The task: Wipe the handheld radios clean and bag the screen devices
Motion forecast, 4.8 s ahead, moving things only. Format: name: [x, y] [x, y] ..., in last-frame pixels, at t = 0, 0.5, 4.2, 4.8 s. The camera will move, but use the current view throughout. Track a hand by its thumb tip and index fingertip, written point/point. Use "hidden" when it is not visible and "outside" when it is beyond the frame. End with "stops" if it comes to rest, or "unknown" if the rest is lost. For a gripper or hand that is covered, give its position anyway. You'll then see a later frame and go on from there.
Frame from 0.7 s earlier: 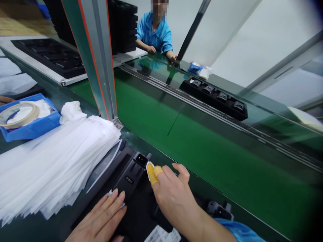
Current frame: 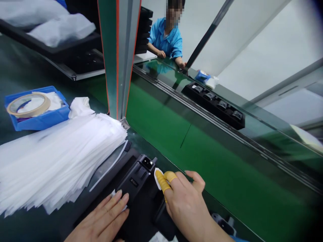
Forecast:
small white wiping cloth: [157, 176] [130, 180] outside [183, 190]
left hand: [120, 232]/[130, 212] [116, 235]/[132, 215] outside outside
right hand: [172, 185]/[167, 196] [137, 194]/[133, 195] outside [199, 202]/[187, 195]

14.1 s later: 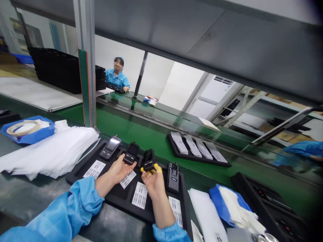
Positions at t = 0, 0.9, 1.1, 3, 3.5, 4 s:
black handheld radio: [173, 178] [173, 178] [174, 172] [179, 167] stops
small white wiping cloth: [196, 233] [196, 233] [196, 233] [199, 227] [261, 227] [271, 234]
left hand: [126, 155]/[131, 157] [127, 165]/[123, 157] [139, 178]/[139, 169] [151, 188]/[147, 187] [147, 190]/[145, 192] unknown
right hand: [153, 163]/[149, 166] [153, 181]/[161, 170] [169, 179]/[178, 172] [209, 226]/[207, 219] [263, 233]/[263, 230] outside/[276, 237]

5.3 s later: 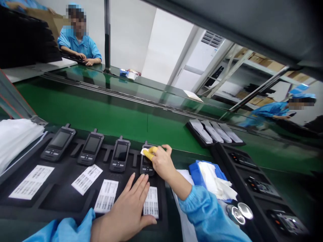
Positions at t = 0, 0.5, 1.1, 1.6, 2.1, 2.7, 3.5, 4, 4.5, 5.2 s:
small white wiping cloth: [144, 152] [149, 153] [145, 160] [151, 164] [120, 143] [116, 152] [117, 165] [117, 172] [91, 140] [87, 149]
left hand: [157, 222]/[151, 185] [156, 220]/[152, 186] [156, 211]/[152, 184] [146, 209]/[144, 191] [119, 209]/[119, 184] [120, 212]/[118, 185] [120, 209]/[119, 184] [113, 211]/[113, 189] [83, 201]/[86, 179] [84, 196]/[87, 178]
right hand: [150, 156]/[144, 156] [156, 158]/[148, 157] [152, 166]/[145, 164] [161, 170]/[151, 166] [129, 147]/[122, 146] [120, 158]/[116, 157] [127, 166]/[118, 164] [129, 180]/[119, 177] [100, 146]/[95, 147] [93, 155]/[90, 156]

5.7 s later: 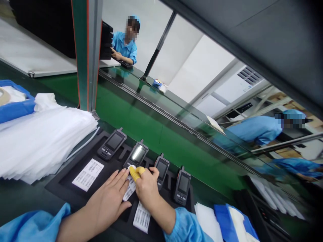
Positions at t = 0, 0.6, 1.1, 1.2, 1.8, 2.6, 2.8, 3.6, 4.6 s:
small white wiping cloth: [131, 168] [131, 155] [140, 156] [141, 156] [126, 142] [105, 150] [113, 134] [102, 155] [112, 143]
left hand: [131, 198]/[132, 182] [125, 189]/[127, 188] [118, 178]/[121, 179] [119, 181]/[122, 182] [103, 179]/[105, 174] [96, 178]/[100, 171] [95, 178]/[100, 170] [95, 176]/[99, 174] [87, 169]/[98, 168]
right hand: [138, 173]/[132, 168] [136, 162]/[131, 160] [143, 167]/[136, 163] [147, 167]/[139, 163] [134, 151]/[127, 147] [113, 151]/[109, 152] [120, 142]/[116, 143] [111, 160]/[105, 159] [116, 153]/[110, 151]

